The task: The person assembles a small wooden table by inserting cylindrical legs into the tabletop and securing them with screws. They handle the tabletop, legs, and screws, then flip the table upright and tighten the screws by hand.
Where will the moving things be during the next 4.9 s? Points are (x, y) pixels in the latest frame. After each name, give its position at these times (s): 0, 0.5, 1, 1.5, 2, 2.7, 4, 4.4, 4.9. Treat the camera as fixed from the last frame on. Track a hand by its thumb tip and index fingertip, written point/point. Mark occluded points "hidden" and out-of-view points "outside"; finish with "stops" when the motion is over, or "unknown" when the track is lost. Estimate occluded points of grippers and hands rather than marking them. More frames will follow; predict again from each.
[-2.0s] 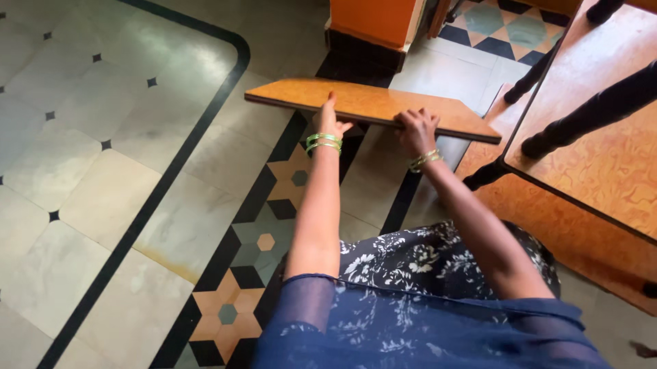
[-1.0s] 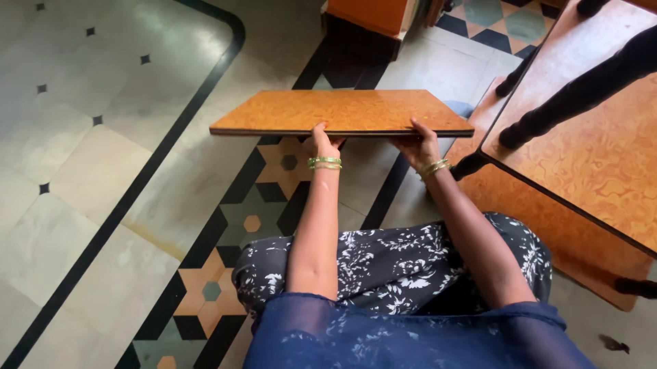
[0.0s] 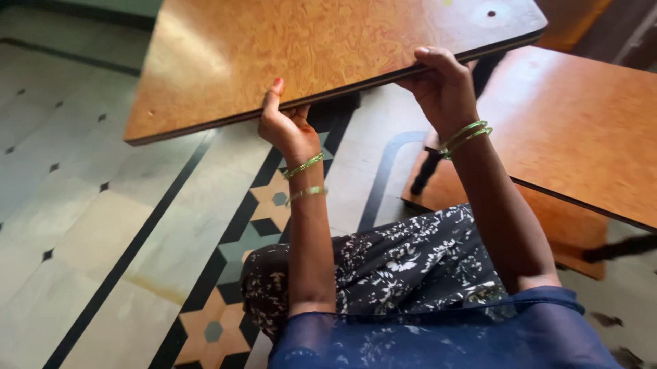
orange wooden tabletop: (328, 46) (481, 10) (641, 40) (638, 52) outside stops
left hand: (277, 84)/(282, 81) (417, 25)/(424, 15) (590, 63)/(595, 54) (611, 111)/(605, 91) (517, 217)/(532, 185) (538, 253)/(552, 218) (560, 312)/(551, 305) (524, 281)/(527, 292) (523, 273)/(529, 292)
right hand: (428, 51)/(425, 56) outside outside outside outside/(629, 244) outside (574, 342)/(578, 346) (558, 319)/(562, 309) (556, 343)/(557, 340)

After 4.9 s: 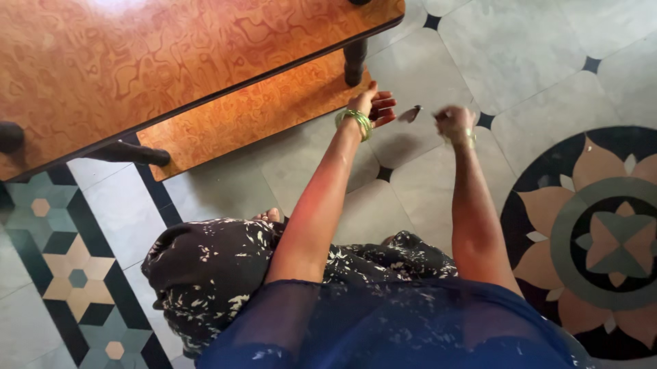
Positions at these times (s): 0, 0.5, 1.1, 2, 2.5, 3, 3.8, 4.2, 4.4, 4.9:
black knob screw: (411, 114) (423, 120) (431, 124) outside outside outside hidden hidden hidden hidden
black knob screw: (440, 119) (394, 100) (396, 96) hidden hidden hidden hidden hidden hidden hidden
black knob screw: (442, 126) (398, 106) (399, 100) hidden hidden hidden hidden hidden hidden hidden
left hand: (373, 83)/(389, 95) (397, 72)/(413, 87) (401, 76)/(403, 94) outside outside outside outside unknown
right hand: (436, 118)/(436, 114) (418, 75)/(410, 69) (424, 133)/(424, 122) outside outside unknown

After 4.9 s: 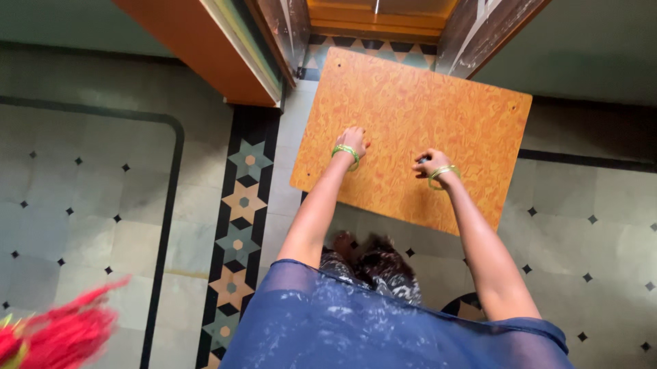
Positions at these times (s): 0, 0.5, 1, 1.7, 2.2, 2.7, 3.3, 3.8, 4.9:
black knob screw: hidden hidden hidden hidden (398, 139) (398, 143) (411, 144) (380, 123) (362, 98)
black knob screw: (423, 161) (398, 69) (391, 69) (384, 59) (380, 65) stops
left hand: (368, 145)/(363, 131) (363, 167)/(352, 129) (363, 167)/(353, 130) unknown
right hand: (413, 165)/(417, 159) (395, 128)/(395, 117) (405, 132)/(406, 111) (408, 126)/(408, 117) (404, 138)/(408, 132) (402, 146)/(398, 138) (408, 133)/(405, 138) (380, 116)/(386, 111) (366, 96)/(362, 96)

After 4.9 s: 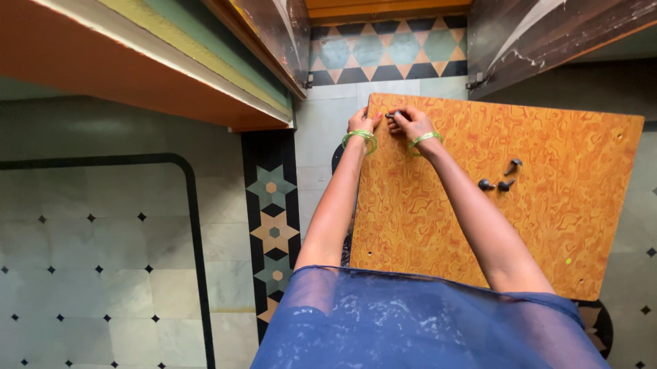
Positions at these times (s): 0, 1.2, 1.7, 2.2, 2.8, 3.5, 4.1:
left hand: (381, 115)/(371, 107) (378, 119)/(367, 106) (385, 146)/(362, 107) (386, 153)/(366, 111) stops

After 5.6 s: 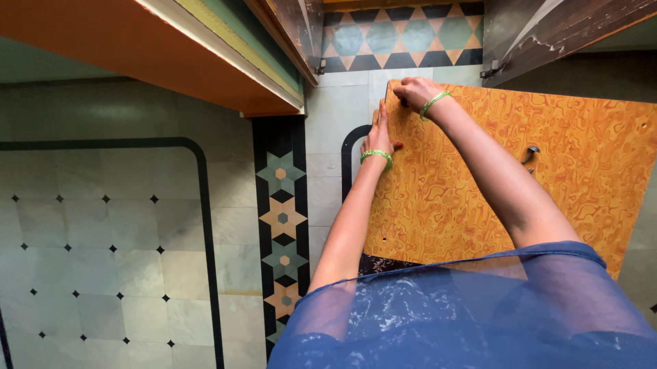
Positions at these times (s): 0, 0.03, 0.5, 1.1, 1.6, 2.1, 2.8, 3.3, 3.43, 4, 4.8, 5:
left hand: (398, 146)/(378, 102) (398, 146)/(378, 102) (397, 105)/(393, 104) (394, 106)/(388, 102) (393, 102)/(386, 94) (404, 143)/(383, 97) stops

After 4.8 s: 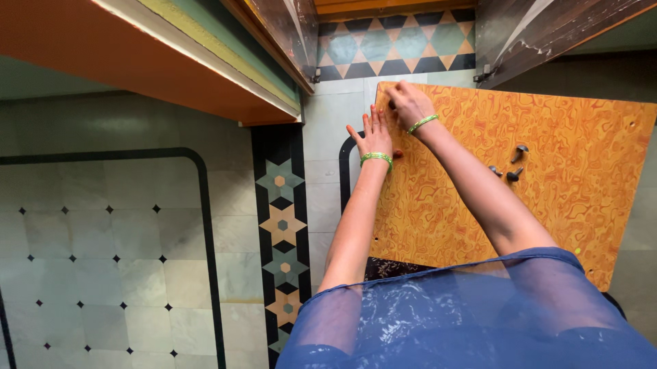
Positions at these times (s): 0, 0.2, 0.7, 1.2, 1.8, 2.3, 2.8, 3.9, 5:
left hand: (401, 153)/(378, 109) (400, 154)/(378, 109) (395, 153)/(374, 108) (393, 154)/(370, 110) (395, 154)/(371, 109) (397, 111)/(385, 105) (396, 110)/(389, 97) (394, 112)/(387, 101) (393, 109)/(396, 100)
right hand: (395, 105)/(392, 94) (395, 107)/(396, 97) (392, 106)/(389, 100) (385, 104)/(386, 99) (399, 118)/(422, 83) (403, 147)/(431, 91) stops

